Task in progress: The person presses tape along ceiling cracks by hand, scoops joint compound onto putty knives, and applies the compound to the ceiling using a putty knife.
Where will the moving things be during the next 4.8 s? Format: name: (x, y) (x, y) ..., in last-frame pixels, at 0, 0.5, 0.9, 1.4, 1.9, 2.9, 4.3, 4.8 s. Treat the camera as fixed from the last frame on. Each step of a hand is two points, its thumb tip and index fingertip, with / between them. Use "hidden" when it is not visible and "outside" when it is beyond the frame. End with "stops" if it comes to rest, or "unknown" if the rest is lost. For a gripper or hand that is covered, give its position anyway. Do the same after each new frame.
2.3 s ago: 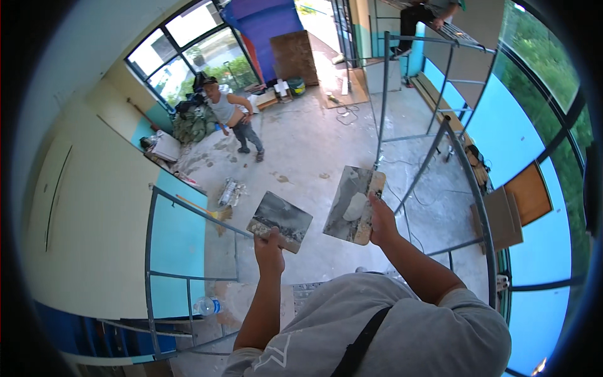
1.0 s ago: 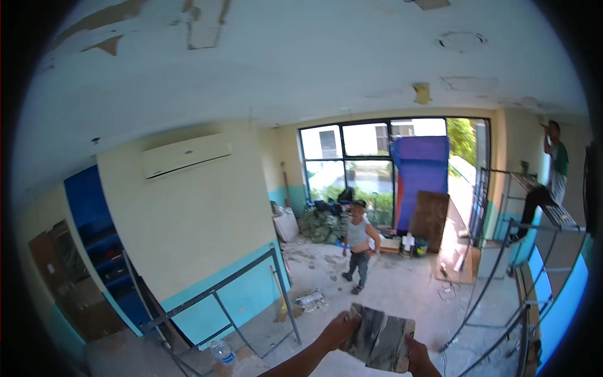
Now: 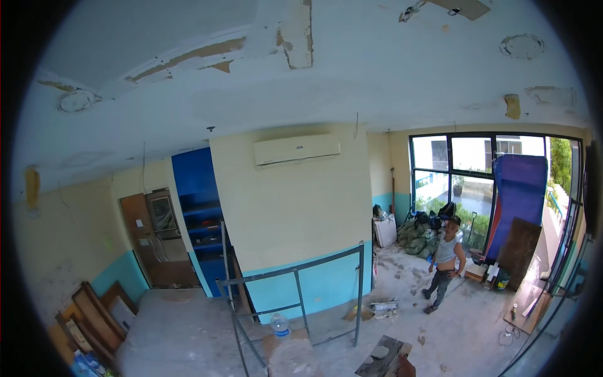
small putty knife: hidden hidden hidden hidden outside (58, 320) hidden hidden
wide putty knife with wooden handle: (384, 358) (361, 363) (327, 360) (274, 370) (228, 355) (228, 358) (279, 361) (269, 365)
left hand: (291, 373)/(288, 372) outside outside outside outside (61, 317)/(50, 312) unknown
right hand: (404, 356)/(395, 356) (378, 362)/(369, 365) (341, 365)/(335, 366) (296, 369)/(288, 368) (239, 355)/(238, 346) (245, 361)/(237, 354) (293, 366)/(290, 362) (278, 365)/(271, 364)

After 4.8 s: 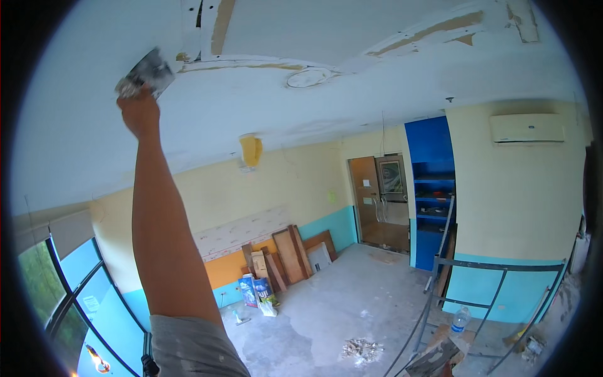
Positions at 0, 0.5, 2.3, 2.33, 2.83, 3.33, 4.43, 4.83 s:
small putty knife: (147, 75) (318, 291) (330, 326) (326, 322) (218, 139) (231, 60) (159, 85) (207, 58)
wide putty knife with wooden handle: (435, 358) (404, 360) (365, 346) (360, 347) (405, 350) (473, 350) (462, 353) (467, 351)
left hand: (148, 83)/(129, 94) (307, 281)/(311, 281) (319, 342)/(329, 333) (315, 338)/(324, 328) (215, 145)/(209, 145) (228, 66)/(237, 58) (157, 94)/(145, 109) (211, 67)/(219, 58)
right hand: (442, 361)/(437, 357) (420, 354)/(410, 353) (374, 346)/(378, 341) (369, 346)/(374, 342) (418, 347)/(420, 342) (482, 359)/(480, 357) (475, 357)/(476, 354) (469, 369)/(479, 355)

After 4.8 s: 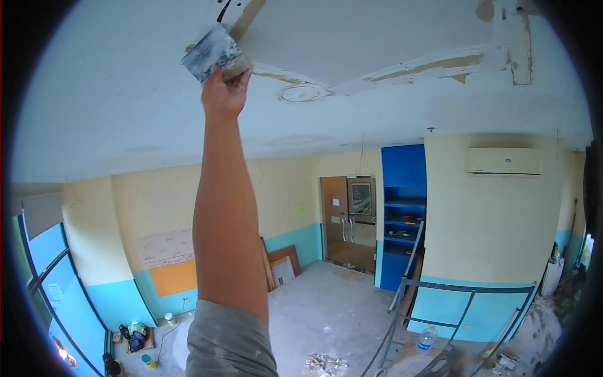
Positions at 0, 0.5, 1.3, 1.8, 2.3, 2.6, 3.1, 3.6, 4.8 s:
small putty knife: (216, 56) (251, 75) (396, 369) (365, 369) outside (401, 362) (295, 55) outside (148, 59)
wide putty knife with wooden handle: (439, 364) (459, 371) outside (435, 361) (452, 354) (435, 371) outside outside outside
left hand: (218, 65)/(227, 58) (247, 85)/(254, 77) (408, 360)/(392, 361) (359, 375)/(352, 367) outside outside/(401, 371) (292, 71)/(245, 84) outside (139, 58)/(116, 80)
right hand: outside/(452, 368) outside (427, 375)/(419, 373) (454, 357)/(446, 353) (461, 359)/(458, 350) (433, 376)/(433, 373) outside outside outside

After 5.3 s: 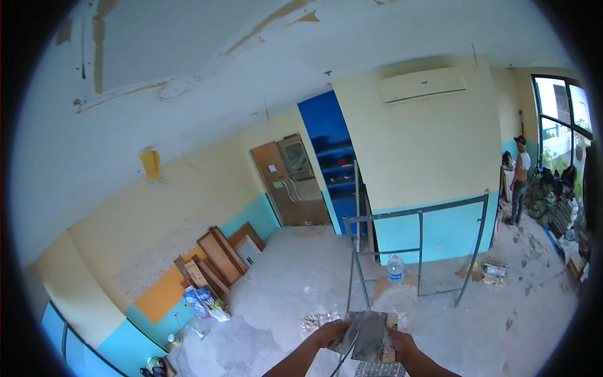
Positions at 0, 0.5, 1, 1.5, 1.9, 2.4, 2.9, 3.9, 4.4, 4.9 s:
small putty knife: (347, 335) (340, 331) (338, 325) (368, 323) (390, 317) (400, 317) (404, 320) (448, 260) (467, 264) (467, 268)
wide putty knife with wooden handle: (373, 336) (405, 311) (438, 327) (420, 339) (415, 337) (410, 330) (407, 326) (462, 273) (484, 286) (489, 313)
left hand: (349, 322)/(351, 326) (339, 328)/(334, 325) (337, 321)/(332, 320) (367, 321)/(365, 321) (386, 318)/(386, 317) (398, 321)/(397, 318) (402, 323)/(404, 319) (436, 266)/(442, 261) (456, 270)/(462, 266) (462, 269)/(468, 264)
right hand: (390, 329)/(382, 331) (420, 306)/(413, 306) (451, 324)/(445, 326) (432, 335)/(426, 340) (419, 334)/(418, 338) (411, 328)/(412, 332) (408, 325)/(409, 330) (470, 273)/(466, 273) (494, 291)/(489, 286) (496, 320)/(495, 311)

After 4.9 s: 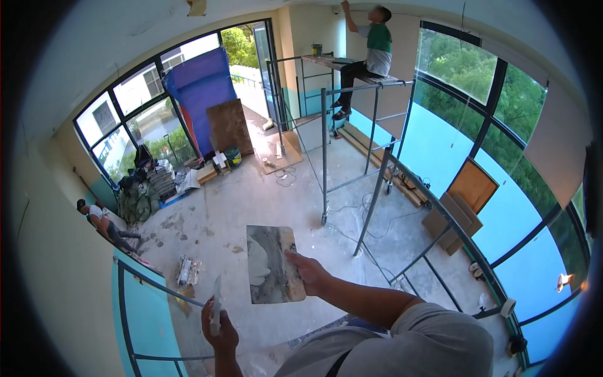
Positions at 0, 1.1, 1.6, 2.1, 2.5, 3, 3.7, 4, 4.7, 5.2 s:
small putty knife: (217, 304) (338, 256) (312, 280) (330, 297) (322, 324) (357, 360) (382, 352) (388, 315) (366, 306) hidden
wide putty knife with wooden handle: (275, 264) (368, 220) (356, 266) (347, 246) (327, 258) (332, 282) (347, 264) (349, 261) (347, 256) (350, 233)
left hand: (219, 311)/(212, 303) (344, 270)/(342, 258) (294, 279)/(308, 273) (328, 299)/(316, 298) (327, 329)/(316, 333) (362, 360)/(352, 367) (393, 355)/(382, 370) (401, 321)/(387, 337) (371, 322)/(383, 317) unknown
right hand: (286, 251)/(270, 258) (380, 207)/(364, 214) (359, 246)/(351, 260) (354, 231)/(345, 243) (334, 239)/(325, 249) (332, 261)/(320, 274) (358, 246)/(337, 257) (361, 245)/(342, 250) (360, 243)/(341, 242) (366, 233)/(349, 222)

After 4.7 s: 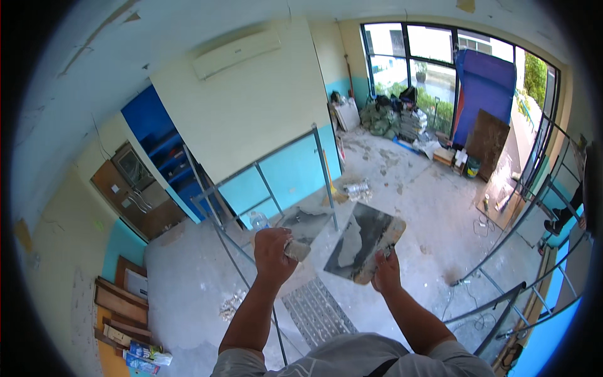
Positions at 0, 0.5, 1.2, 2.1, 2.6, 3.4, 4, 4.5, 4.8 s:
small putty knife: (301, 229) (138, 26) hidden hidden (304, 236) (289, 276) (24, 173) hidden hidden
wide putty knife with wooden handle: (364, 243) (400, 256) (432, 249) (407, 250) (362, 258) (336, 256) (321, 259) (321, 264) (328, 265)
left hand: (293, 241)/(290, 235) (138, 41)/(116, 42) unknown
right hand: (378, 251)/(377, 236) (405, 274)/(412, 254) (432, 270)/(445, 255) (421, 255)/(415, 242) (382, 256)/(367, 250) (341, 265)/(341, 249) (335, 260)/(330, 249) (336, 266)/(333, 254) (344, 266)/(338, 254)

